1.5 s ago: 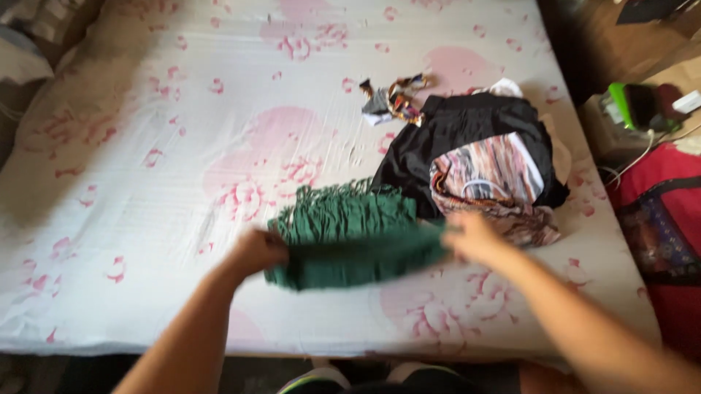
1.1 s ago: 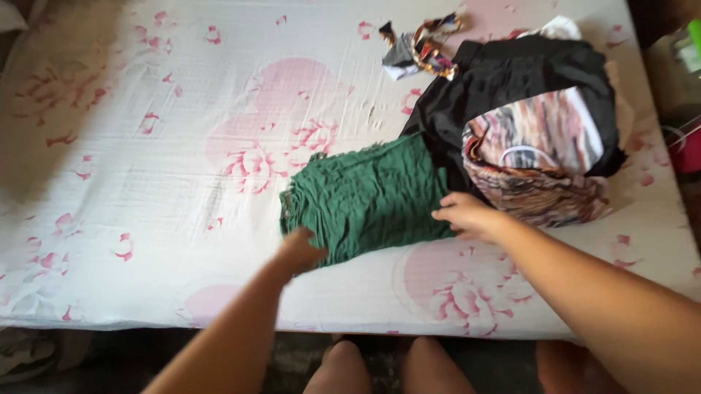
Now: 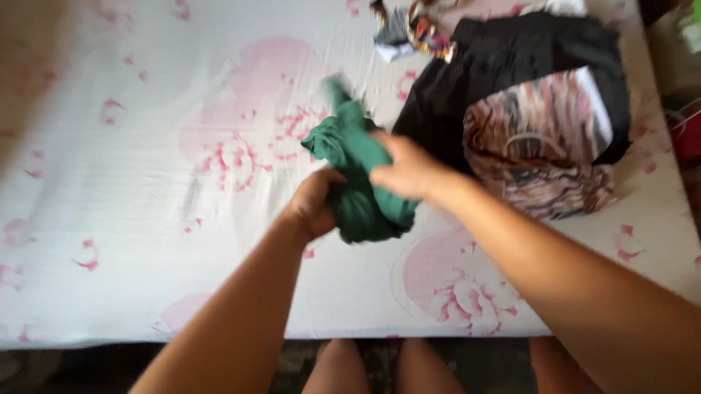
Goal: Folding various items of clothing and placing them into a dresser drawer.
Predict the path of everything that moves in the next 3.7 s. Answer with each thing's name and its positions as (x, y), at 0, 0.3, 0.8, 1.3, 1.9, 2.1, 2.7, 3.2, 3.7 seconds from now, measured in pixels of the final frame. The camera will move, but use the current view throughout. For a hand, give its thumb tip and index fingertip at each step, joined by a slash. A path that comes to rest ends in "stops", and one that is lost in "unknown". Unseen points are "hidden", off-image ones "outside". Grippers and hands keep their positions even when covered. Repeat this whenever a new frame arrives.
green fringed scarf: (359, 175) (410, 196) outside outside outside outside outside outside outside
left hand: (343, 174)/(360, 158) (403, 193)/(421, 196) outside outside outside outside outside outside outside
right hand: (377, 178)/(366, 145) (416, 268)/(397, 217) outside unknown

